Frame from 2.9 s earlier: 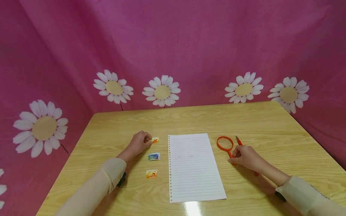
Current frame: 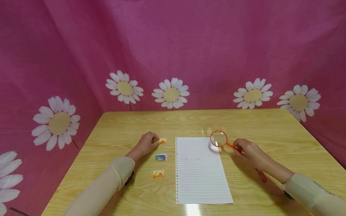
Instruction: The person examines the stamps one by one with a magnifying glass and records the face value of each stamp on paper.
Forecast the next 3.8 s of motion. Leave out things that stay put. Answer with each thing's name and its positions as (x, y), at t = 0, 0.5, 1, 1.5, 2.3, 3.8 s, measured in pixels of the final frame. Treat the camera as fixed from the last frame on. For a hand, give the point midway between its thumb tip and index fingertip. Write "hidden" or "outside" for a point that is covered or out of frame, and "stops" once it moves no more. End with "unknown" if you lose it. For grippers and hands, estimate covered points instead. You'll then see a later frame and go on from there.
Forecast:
orange magnifying glass: (224, 142) (215, 142) (208, 141) (202, 141) (186, 142) (174, 143)
right hand: (233, 148) (225, 147) (218, 145) (212, 144) (197, 144) (185, 144)

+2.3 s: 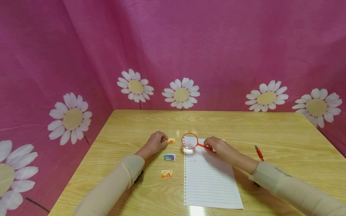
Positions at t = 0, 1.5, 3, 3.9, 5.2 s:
orange magnifying glass: (195, 143) (183, 143) (186, 144) (197, 144) (220, 144)
right hand: (207, 146) (195, 146) (197, 146) (208, 146) (231, 148)

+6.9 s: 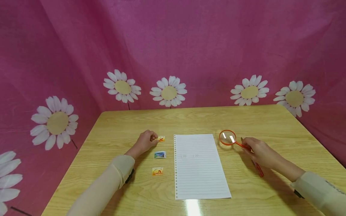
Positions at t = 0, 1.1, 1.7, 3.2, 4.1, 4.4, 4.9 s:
orange magnifying glass: (233, 141) (235, 145) (233, 149) stops
left hand: (160, 139) (160, 139) (160, 138) (163, 141) (179, 179) (182, 188) (181, 189)
right hand: (241, 147) (242, 150) (237, 157) (242, 146) (243, 143) stops

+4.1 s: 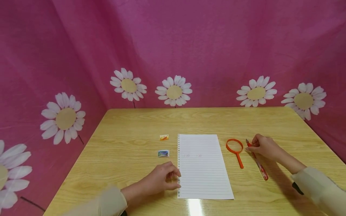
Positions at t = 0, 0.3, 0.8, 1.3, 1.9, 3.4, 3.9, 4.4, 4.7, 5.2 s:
red pen: (257, 160) (257, 160) (256, 159) (258, 159) (260, 158) (271, 143) (269, 149) (257, 147) (247, 147) (236, 147)
left hand: (182, 179) (185, 188) stops
right hand: (248, 145) (248, 146) (247, 145) (247, 141) (255, 144) (247, 145) (246, 147) (237, 146) (230, 148) (221, 149)

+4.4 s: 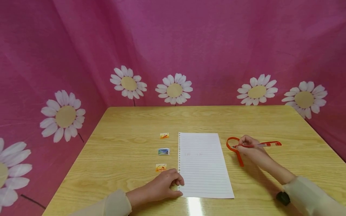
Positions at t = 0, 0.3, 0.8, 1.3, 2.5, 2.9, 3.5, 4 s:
red pen: (257, 145) (248, 146) (237, 146) (232, 147) stops
right hand: (237, 145) (230, 146) (221, 148) (218, 150) stops

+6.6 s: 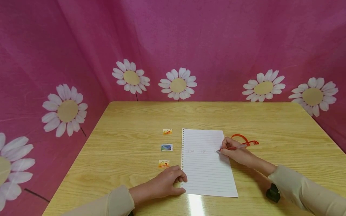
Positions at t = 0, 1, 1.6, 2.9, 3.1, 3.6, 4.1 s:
red pen: (238, 146) (239, 147) (249, 147) (283, 148) (286, 148) stops
right hand: (222, 148) (223, 148) (231, 147) (258, 144) (261, 144) (260, 140) (262, 140)

